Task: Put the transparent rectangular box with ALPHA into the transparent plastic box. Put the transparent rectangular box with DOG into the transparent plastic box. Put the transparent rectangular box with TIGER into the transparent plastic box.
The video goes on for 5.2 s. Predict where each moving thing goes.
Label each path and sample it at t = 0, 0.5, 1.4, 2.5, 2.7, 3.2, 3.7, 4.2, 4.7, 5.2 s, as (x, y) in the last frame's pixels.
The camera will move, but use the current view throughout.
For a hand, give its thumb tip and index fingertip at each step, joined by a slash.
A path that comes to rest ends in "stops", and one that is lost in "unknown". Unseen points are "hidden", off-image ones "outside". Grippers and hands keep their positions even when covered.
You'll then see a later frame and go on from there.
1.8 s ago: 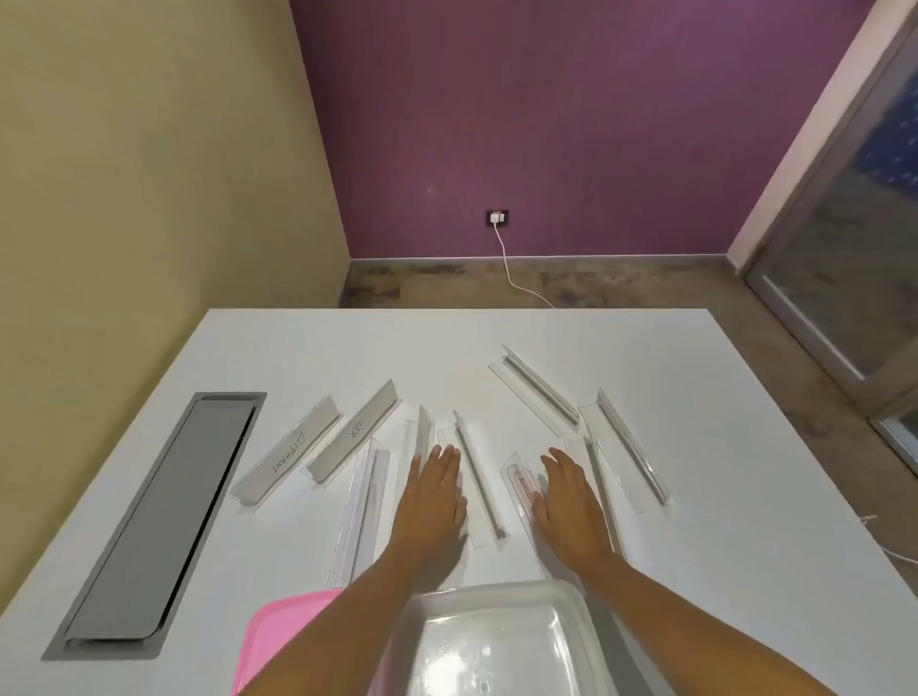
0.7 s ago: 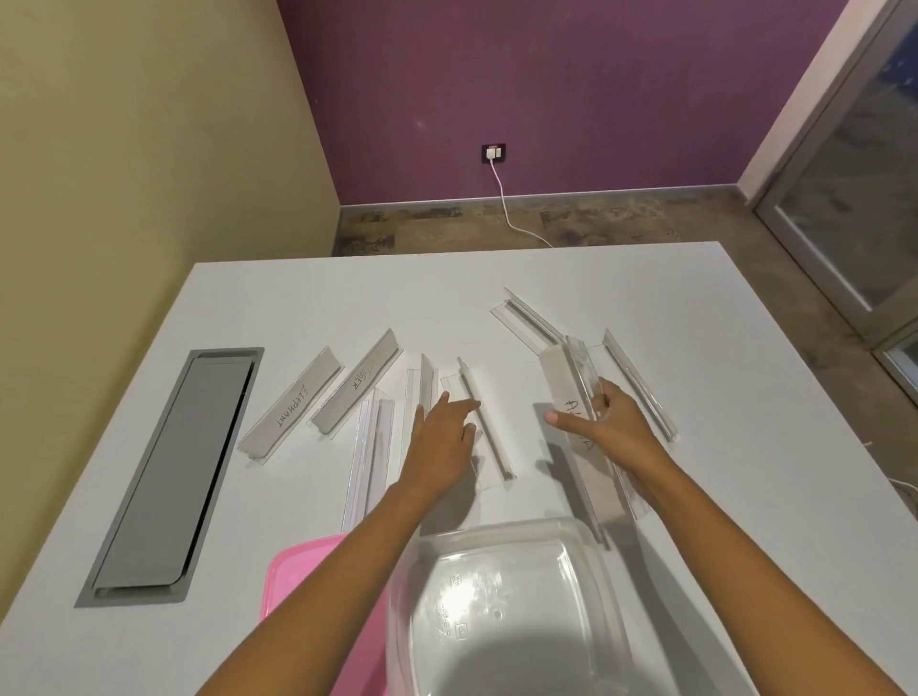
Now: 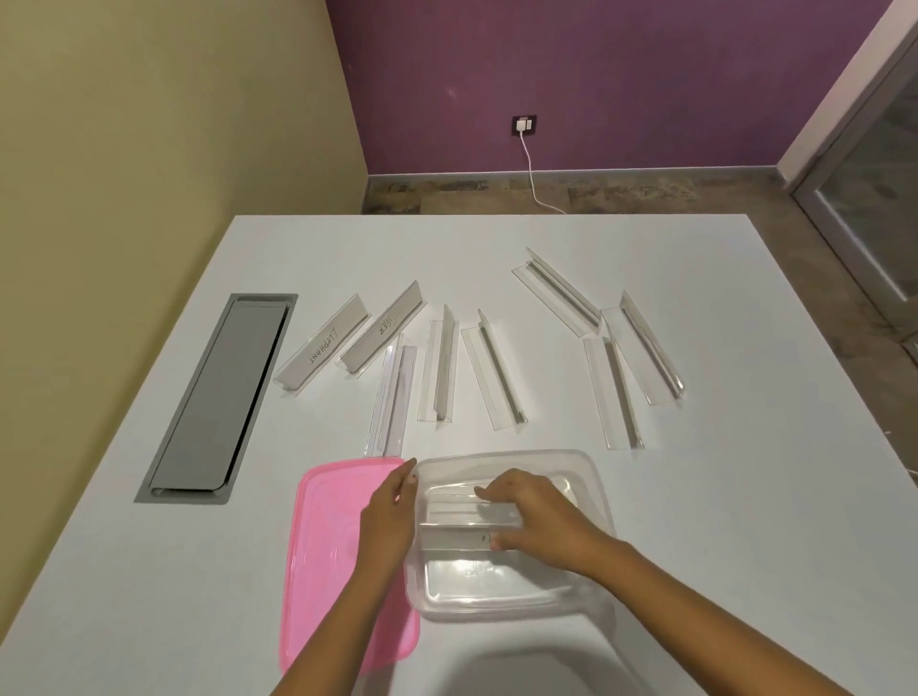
clear nameplate labeled ALPHA: (488, 528) (483, 508) (501, 518) (501, 518) (501, 518) hidden hidden hidden hidden hidden
clear nameplate labeled DOG: (614, 387) (614, 387) (614, 384) (492, 465) (488, 481) (494, 517) stops
clear nameplate labeled PANDA: (440, 367) (440, 367) (440, 367) (440, 367) (440, 367) (440, 367) (440, 367) (440, 359) (471, 362) (516, 410)
left hand: (409, 473)/(414, 458) (412, 480)/(413, 461) (409, 481)/(408, 460) (432, 448)/(436, 433) (429, 469)/(431, 455) (400, 490)/(400, 464) (407, 449)/(400, 439) (438, 392)/(436, 394) (453, 409)/(458, 401) (433, 462)/(448, 444)
right hand: (486, 540)/(476, 483) (494, 515)/(476, 486) (652, 428)/(651, 419) (542, 504)/(548, 452) (521, 517)/(523, 457) (526, 544)/(518, 490) (525, 532)/(515, 485) (553, 471)/(544, 446) (525, 419)/(528, 400) (509, 454)/(519, 421)

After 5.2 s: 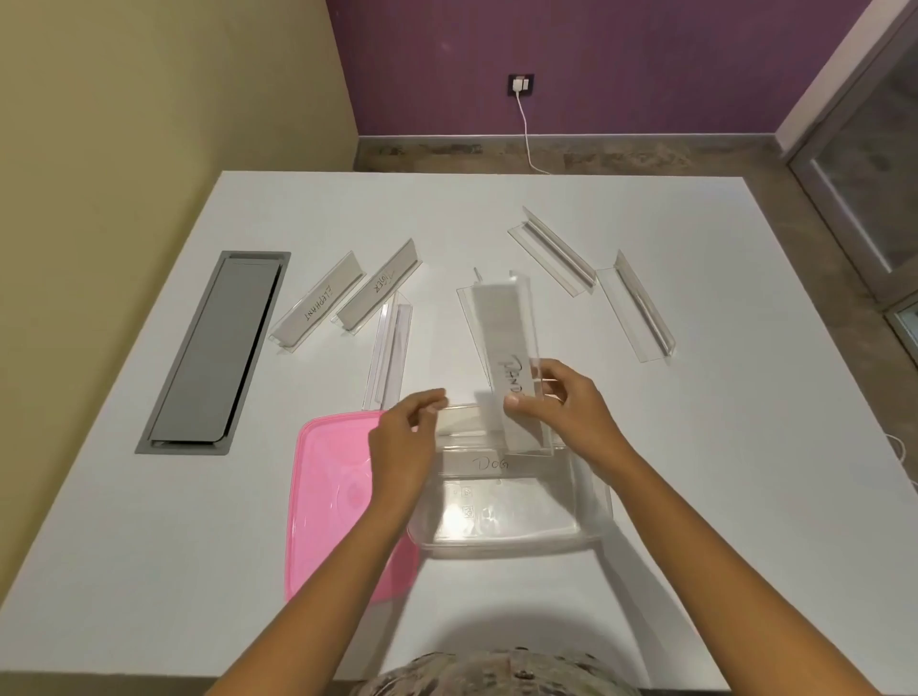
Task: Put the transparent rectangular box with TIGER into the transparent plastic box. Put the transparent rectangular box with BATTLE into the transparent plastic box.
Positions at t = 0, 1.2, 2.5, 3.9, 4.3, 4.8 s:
clear nameplate labeled PANDA: (511, 366) (486, 464) (491, 464) hidden hidden hidden
clear nameplate labeled BATTLE: (389, 353) (389, 353) (436, 331) (482, 464) (490, 465) (490, 465)
clear nameplate labeled BATMAN: (470, 309) (470, 309) (470, 309) (470, 309) (470, 309) (487, 329)
left hand: (432, 406)/(446, 390) (410, 451)/(408, 421) (364, 367)/(390, 364) (415, 437)/(416, 410) stops
right hand: (506, 398)/(515, 369) (511, 460)/(502, 432) (549, 401)/(534, 341) (527, 457)/(510, 425) (516, 394)/(515, 379) (515, 364)/(521, 368)

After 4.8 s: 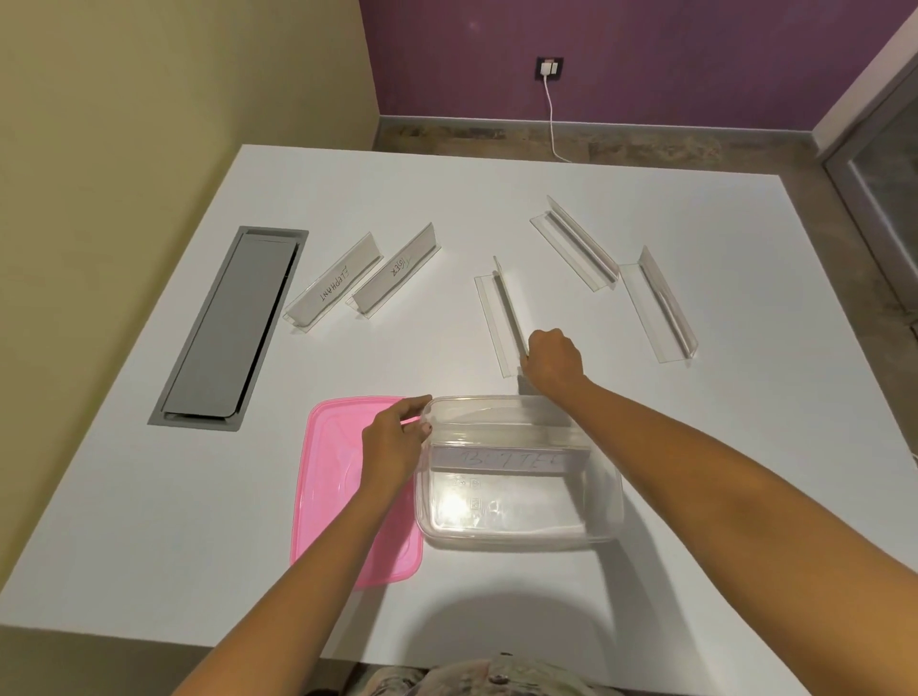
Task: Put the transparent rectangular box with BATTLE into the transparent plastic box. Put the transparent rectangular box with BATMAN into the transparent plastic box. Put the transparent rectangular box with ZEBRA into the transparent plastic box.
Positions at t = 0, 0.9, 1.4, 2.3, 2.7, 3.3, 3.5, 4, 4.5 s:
clear nameplate labeled BATMAN: (505, 320) (488, 348) (495, 396) (502, 449) (500, 455) (512, 457) stops
clear nameplate labeled ZEBRA: (661, 306) (661, 306) (661, 306) (661, 306) (661, 306) (657, 295) (657, 296) (658, 306) (600, 304)
left hand: (428, 421)/(428, 396) (408, 325)/(415, 338) (421, 382)/(427, 376) (427, 440)/(425, 408) (428, 438)/(424, 402) (492, 395)/(499, 387) (488, 392)/(499, 387) (490, 392)/(504, 383) (512, 333)/(543, 350)
right hand: (531, 358)/(537, 362) (577, 379)/(580, 388) (529, 432)/(540, 375) (545, 458)/(529, 416) (523, 445)/(526, 408) (663, 336)/(674, 316) (678, 338)/(689, 319) (701, 336)/(698, 328) (660, 366)/(658, 345)

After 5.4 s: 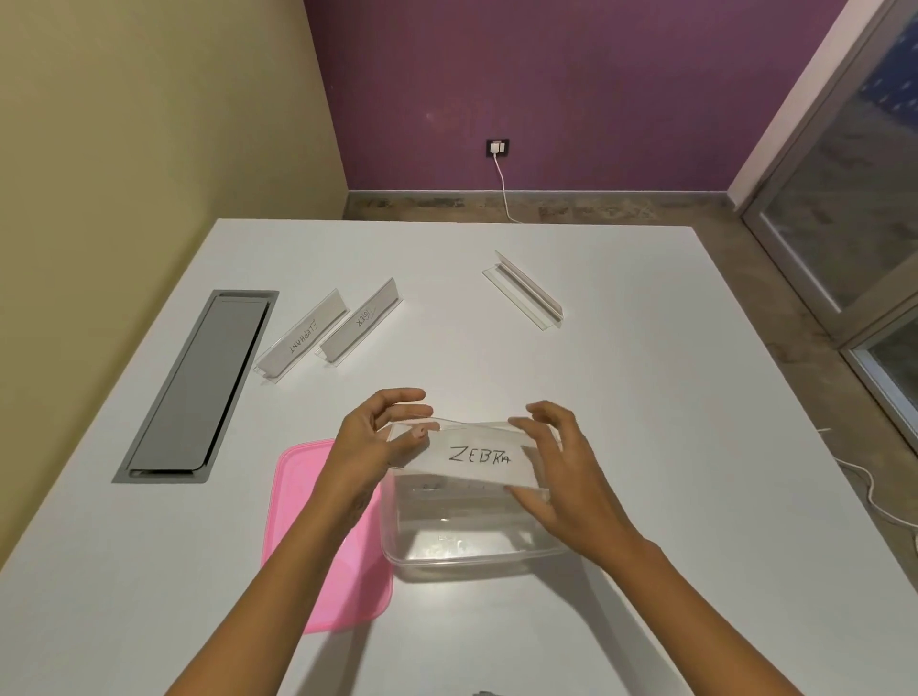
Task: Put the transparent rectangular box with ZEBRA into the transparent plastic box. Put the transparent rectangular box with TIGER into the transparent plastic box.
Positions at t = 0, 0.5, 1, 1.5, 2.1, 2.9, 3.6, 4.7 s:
clear nameplate labeled ZEBRA: (470, 453) (461, 505) (468, 527) (469, 535) (471, 534) (471, 534) (471, 534) hidden
clear nameplate labeled TIGER: (360, 320) (360, 320) (360, 320) (360, 320) (360, 320) (379, 318) (472, 374) (471, 533)
left hand: (426, 436)/(425, 399) (395, 450)/(392, 428) (389, 474)/(384, 442) (387, 473)/(384, 441) (354, 355)/(342, 343) (340, 351)/(353, 348) (425, 441)/(440, 430) (438, 485)/(437, 422)
right hand: (511, 484)/(514, 424) (489, 548)/(481, 485) (510, 543)/(494, 507) (493, 504)/(478, 495) (497, 413)/(494, 413) (496, 408)/(492, 413) (451, 409)/(468, 375) (508, 518)/(472, 501)

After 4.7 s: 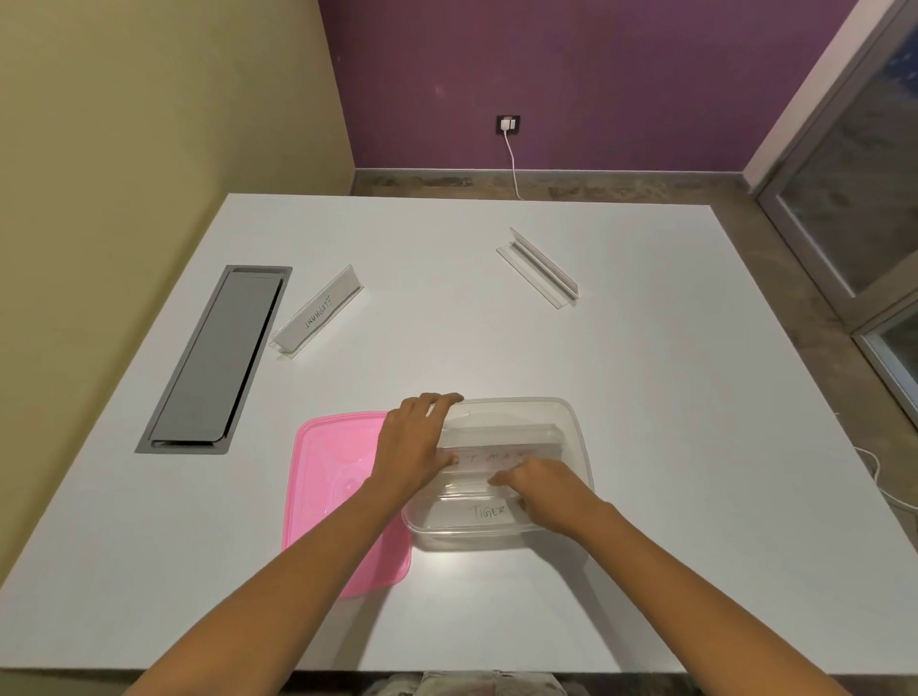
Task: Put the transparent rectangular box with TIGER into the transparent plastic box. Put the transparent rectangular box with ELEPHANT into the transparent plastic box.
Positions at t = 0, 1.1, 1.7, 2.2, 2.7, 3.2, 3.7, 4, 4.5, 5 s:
clear nameplate labeled ELEPHANT: (317, 310) (317, 310) (324, 311) (402, 307) (483, 368) (488, 503) stops
left hand: (457, 458)/(456, 396) (332, 337)/(319, 323) (301, 334)/(298, 333) (401, 345)/(393, 341) (443, 395)/(455, 391) (404, 443)/(406, 428) (405, 442)/(407, 429) (415, 436)/(397, 406) (459, 394)/(466, 381) (469, 392)/(473, 391)
right hand: (526, 491)/(490, 473) (496, 389)/(499, 393) (497, 383)/(498, 391) (474, 366)/(480, 352) (487, 405)/(496, 379) (533, 506)/(518, 465) (532, 497)/(517, 477) (502, 468)/(508, 466) (556, 340)/(551, 340) (581, 290)/(582, 269)

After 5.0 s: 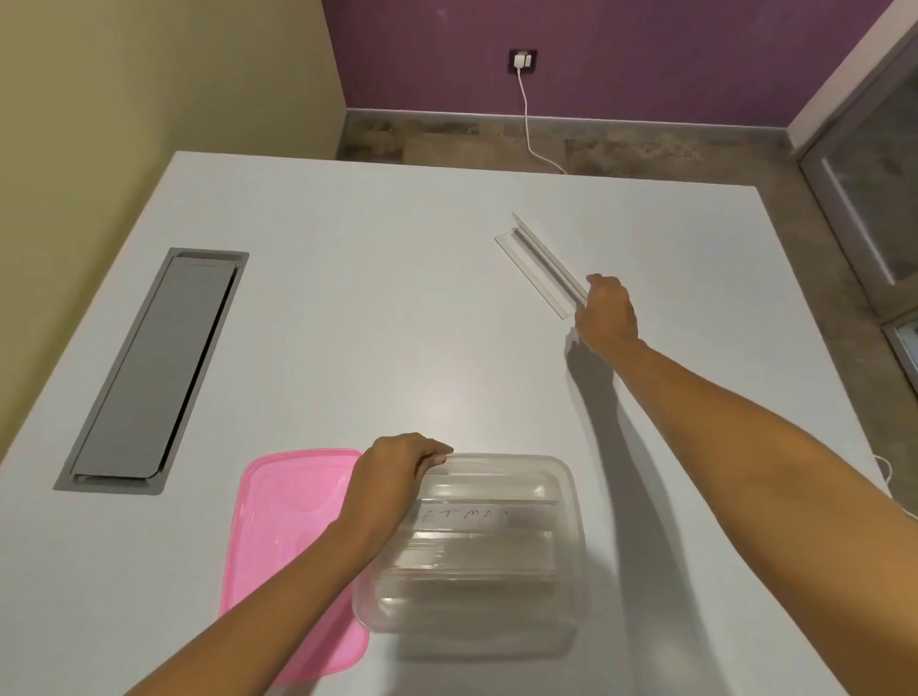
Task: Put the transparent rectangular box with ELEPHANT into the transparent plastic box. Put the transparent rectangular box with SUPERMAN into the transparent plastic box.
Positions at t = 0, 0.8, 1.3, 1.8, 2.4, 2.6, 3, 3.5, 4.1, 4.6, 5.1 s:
clear nameplate labeled SUPERMAN: (545, 267) (540, 286) (528, 320) (453, 419) (483, 484) (488, 507) (463, 567) (458, 579) (459, 576) (456, 590) (449, 615)
left hand: (444, 450)/(450, 444) (441, 449)/(450, 444) (435, 398)/(449, 393) (421, 412)/(423, 423) (419, 476)/(435, 469) (336, 479)/(363, 472) (363, 525)/(365, 479) (365, 525)/(361, 483) (359, 525)/(362, 482) (338, 525)/(355, 503) (374, 649)/(352, 653)
right hand: (593, 307)/(596, 279) (601, 316)/(592, 312) (604, 357)/(591, 356) (530, 483)/(536, 441) (483, 540)/(489, 454) (495, 576)/(498, 492) (484, 587)/(463, 519) (480, 603)/(461, 540) (471, 597)/(475, 531) (460, 595)/(473, 543) (457, 642)/(455, 639)

